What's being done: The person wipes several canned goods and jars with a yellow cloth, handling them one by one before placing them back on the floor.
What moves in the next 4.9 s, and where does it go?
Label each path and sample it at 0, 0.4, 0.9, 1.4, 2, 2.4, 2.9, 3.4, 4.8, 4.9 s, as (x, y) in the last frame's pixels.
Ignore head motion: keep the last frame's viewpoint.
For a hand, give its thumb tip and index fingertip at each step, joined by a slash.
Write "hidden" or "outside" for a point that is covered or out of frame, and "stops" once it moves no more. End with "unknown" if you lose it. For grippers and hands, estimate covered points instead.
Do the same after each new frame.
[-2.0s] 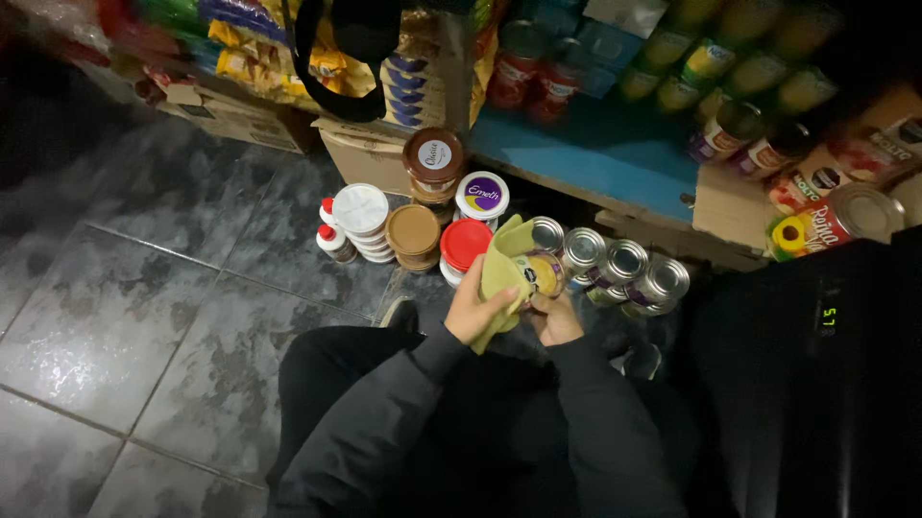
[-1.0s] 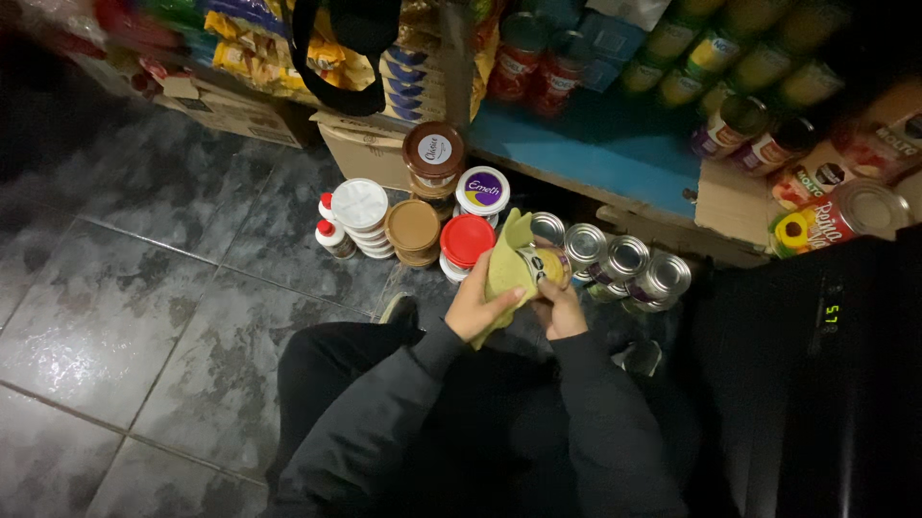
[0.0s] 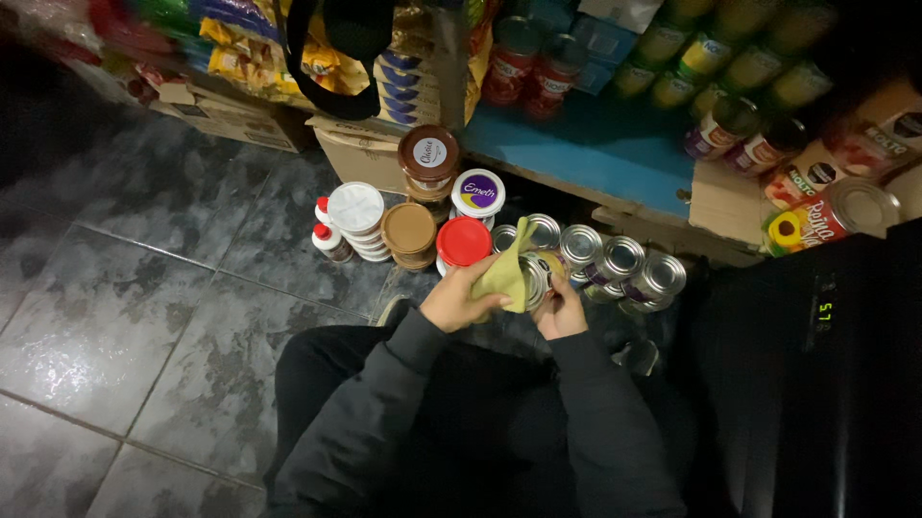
yellow cloth: (506, 272) (500, 273) (494, 275) (496, 279) (504, 282) (503, 284) (498, 278) (498, 289) (504, 285) (504, 281)
left hand: (516, 304)/(513, 255) (521, 296)/(506, 252) (496, 265)/(497, 250) (512, 276)/(501, 249) (504, 313)/(503, 257) (494, 310)/(505, 267) (523, 296)/(505, 251) (507, 275)/(500, 249) (521, 313)/(507, 258) (526, 310)/(505, 257)
right hand: (550, 267)/(539, 257) (531, 271)/(534, 251) (516, 302)/(535, 237) (514, 298)/(531, 238) (533, 277)/(537, 257) (531, 276)/(531, 261) (526, 279)/(538, 253) (537, 280)/(538, 246) (547, 263)/(537, 255) (543, 266)/(534, 254)

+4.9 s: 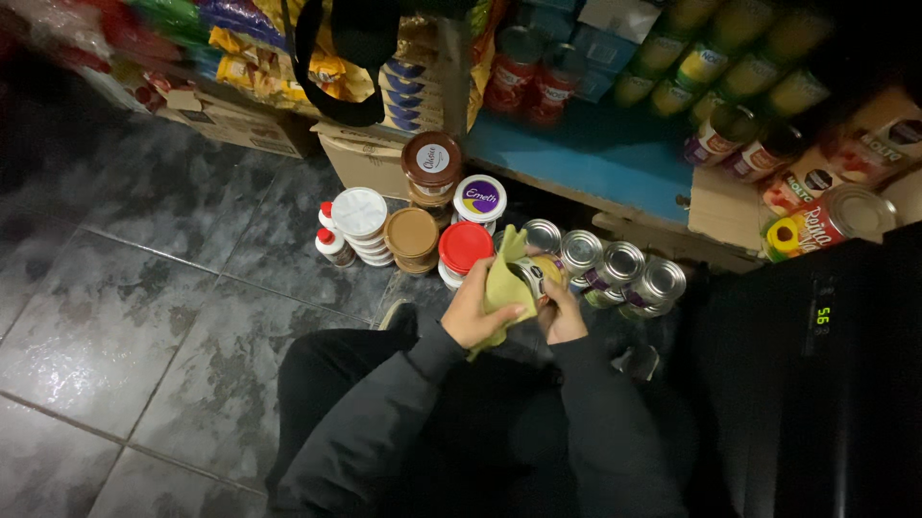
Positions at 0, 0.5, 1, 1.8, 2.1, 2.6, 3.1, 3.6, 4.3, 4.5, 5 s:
yellow cloth: (506, 285) (496, 296) (502, 295) (499, 302) (505, 293) (506, 295) (506, 297) (505, 295) (499, 301) stops
left hand: (527, 314)/(507, 261) (501, 269)/(500, 267) (528, 314)/(504, 270) (516, 283)/(498, 258) (529, 311)/(509, 266) (530, 311)/(513, 265) (531, 309)/(513, 267) (526, 299)/(514, 268) (531, 314)/(503, 264) (502, 270)/(498, 264) (521, 297)/(495, 256)
right hand: (544, 271)/(534, 258) (538, 287)/(540, 258) (546, 280)/(539, 264) (528, 295)/(533, 267) (552, 272)/(545, 259) (560, 276)/(550, 255) (562, 279)/(541, 259) (567, 290)/(538, 244) (530, 284)/(530, 266) (528, 292)/(530, 273) (526, 292)/(529, 280)

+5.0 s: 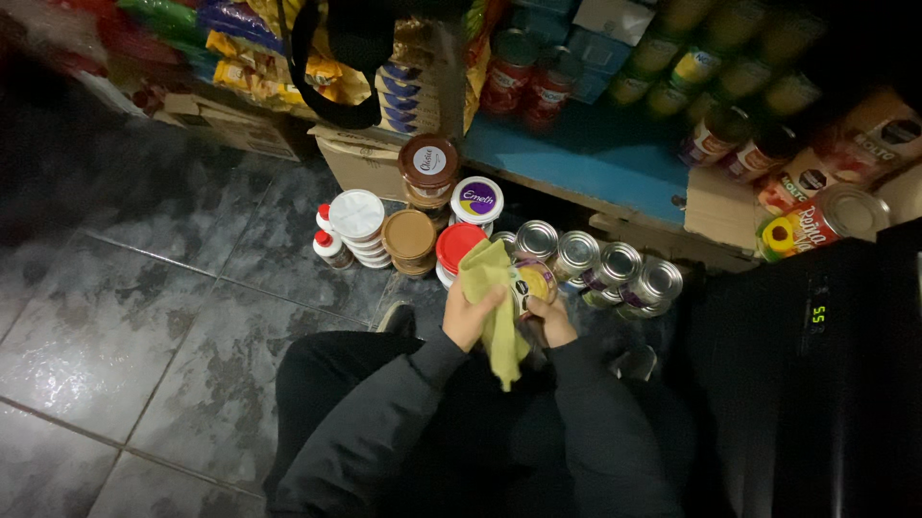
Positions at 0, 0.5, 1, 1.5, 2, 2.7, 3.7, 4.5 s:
left hand: (518, 297)/(493, 256) (529, 316)/(503, 264) (524, 299)/(496, 252) (503, 271)/(498, 276) (525, 309)/(506, 264) (509, 281)/(496, 258) (523, 314)/(506, 264) (522, 296)/(501, 259)
right hand: (524, 293)/(527, 280) (539, 280)/(533, 261) (527, 284)/(528, 271) (538, 276)/(533, 257) (545, 274)/(536, 260) (515, 298)/(526, 252) (536, 279)/(543, 256) (525, 280)/(526, 269)

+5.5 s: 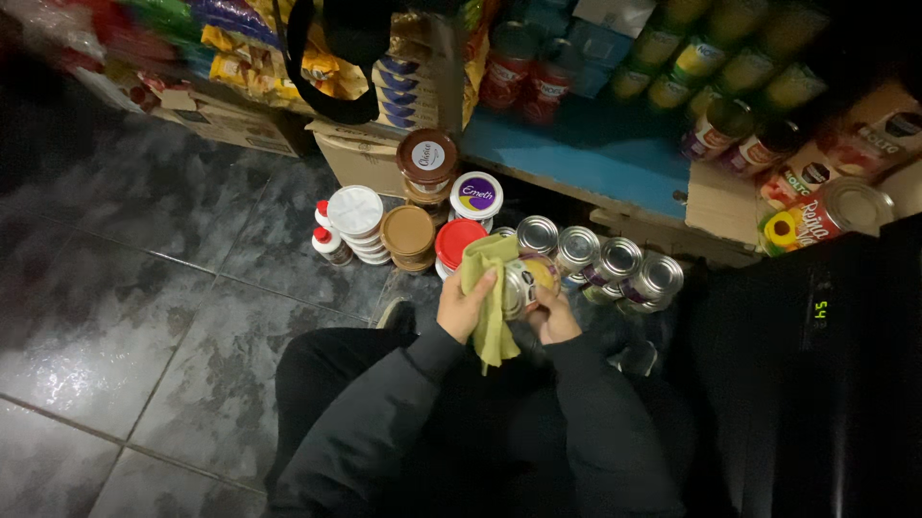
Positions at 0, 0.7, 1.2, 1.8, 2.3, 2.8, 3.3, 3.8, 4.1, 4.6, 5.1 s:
yellow cloth: (490, 298) (498, 297) (501, 304) (505, 305) (511, 329) (501, 346) (507, 351) (517, 353) (516, 340) (500, 301) (502, 270)
tin can with yellow and purple label: (529, 283) (612, 248) (598, 239) (575, 231) stops
tin can with purple and white label: (715, 131) (715, 131) (715, 131) (715, 131) (715, 131) (715, 131) (713, 136) (713, 131) (706, 146) (653, 237) (541, 278)
left hand: (499, 270)/(496, 266) (498, 265)/(497, 265) (502, 269)/(500, 265) (514, 279)/(510, 271) (524, 320)/(517, 299) (505, 351)/(489, 340) (508, 356)/(500, 340) (513, 333)/(499, 337) (516, 349)/(503, 336) (483, 263)/(499, 255) (490, 259)/(496, 251)
right hand: (528, 281)/(525, 274) (650, 260)/(617, 246) (578, 251)/(617, 227) (543, 245)/(597, 218) (546, 258)/(596, 225) (606, 243)/(631, 214) (675, 158)/(712, 153) (687, 138)/(744, 107) (678, 158)/(741, 150) (702, 247)/(678, 228) (563, 270)/(552, 259)

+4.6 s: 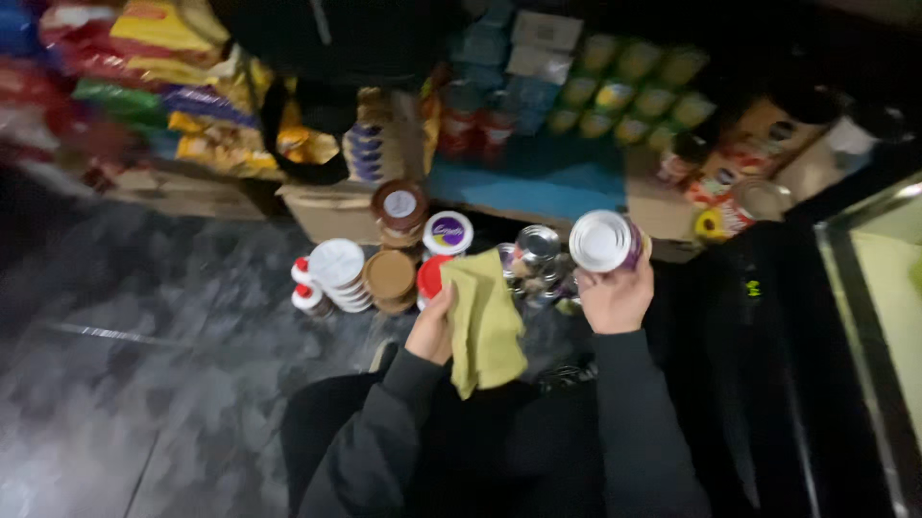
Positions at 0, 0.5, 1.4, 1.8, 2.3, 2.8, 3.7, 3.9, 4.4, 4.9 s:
yellow cloth: (484, 321) (481, 293) (468, 308) (464, 305) (477, 307) (478, 306) (489, 311) stops
tin can with purple and white label: (608, 243) (517, 294) (499, 306) (499, 305) (503, 298) (510, 298) stops
left hand: (464, 288)/(476, 279) (469, 284)/(472, 276) (474, 301)/(465, 284) (464, 298)/(460, 287) (502, 325)/(479, 280) (493, 317)/(472, 279) (513, 329)/(487, 281) (502, 324)/(493, 281) (513, 332)/(494, 283) (510, 327)/(490, 284)
right hand: (649, 245)/(626, 232) (535, 284)/(523, 276) (507, 306)/(497, 293) (498, 305)/(492, 294) (507, 288)/(496, 287) (511, 295)/(501, 279) (518, 288)/(502, 283) (523, 284)/(517, 289) (526, 287)/(509, 285) (522, 291)/(504, 286)

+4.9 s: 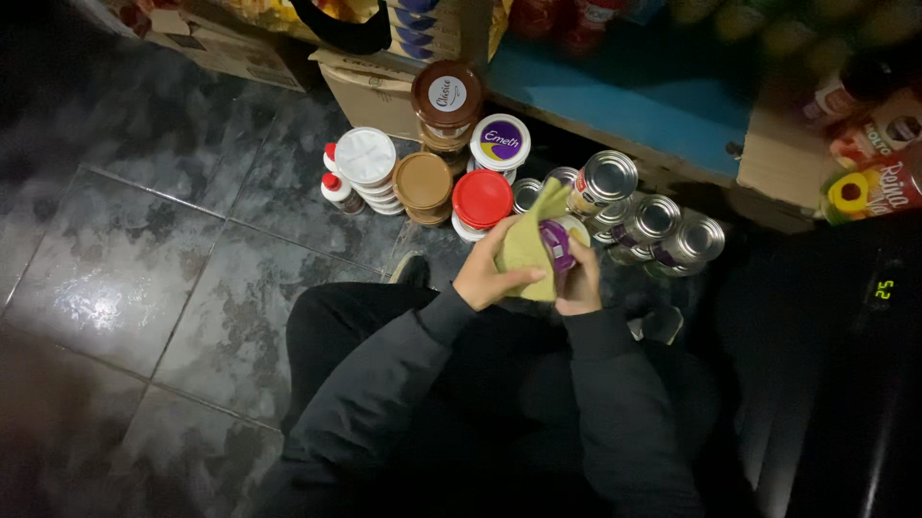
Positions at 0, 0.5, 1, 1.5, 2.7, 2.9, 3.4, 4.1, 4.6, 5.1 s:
yellow cloth: (529, 246) (527, 242) (521, 232) (516, 229) (515, 234) (527, 247) (519, 238) (505, 244) (522, 246) (507, 248)
tin can with purple and white label: (562, 243) (559, 245) (554, 247) (551, 248) (553, 248) (564, 245) (555, 243) (540, 244) (563, 242) (538, 245)
left hand: (548, 274)/(536, 218) (540, 265)/(529, 218) (538, 246)/(530, 228) (535, 241)/(528, 226) (534, 241)/(525, 218) (549, 276)/(538, 216) (535, 248)/(523, 215) (511, 243)/(512, 206) (546, 276)/(530, 212) (506, 239)/(508, 208)
right hand: (573, 233)/(553, 222) (568, 233)/(554, 227) (561, 230)/(548, 228) (562, 237)/(554, 231) (565, 238)/(554, 225) (575, 227)/(558, 221) (559, 234)/(555, 227) (535, 245)/(552, 205) (575, 221)/(560, 222) (527, 255)/(547, 210)

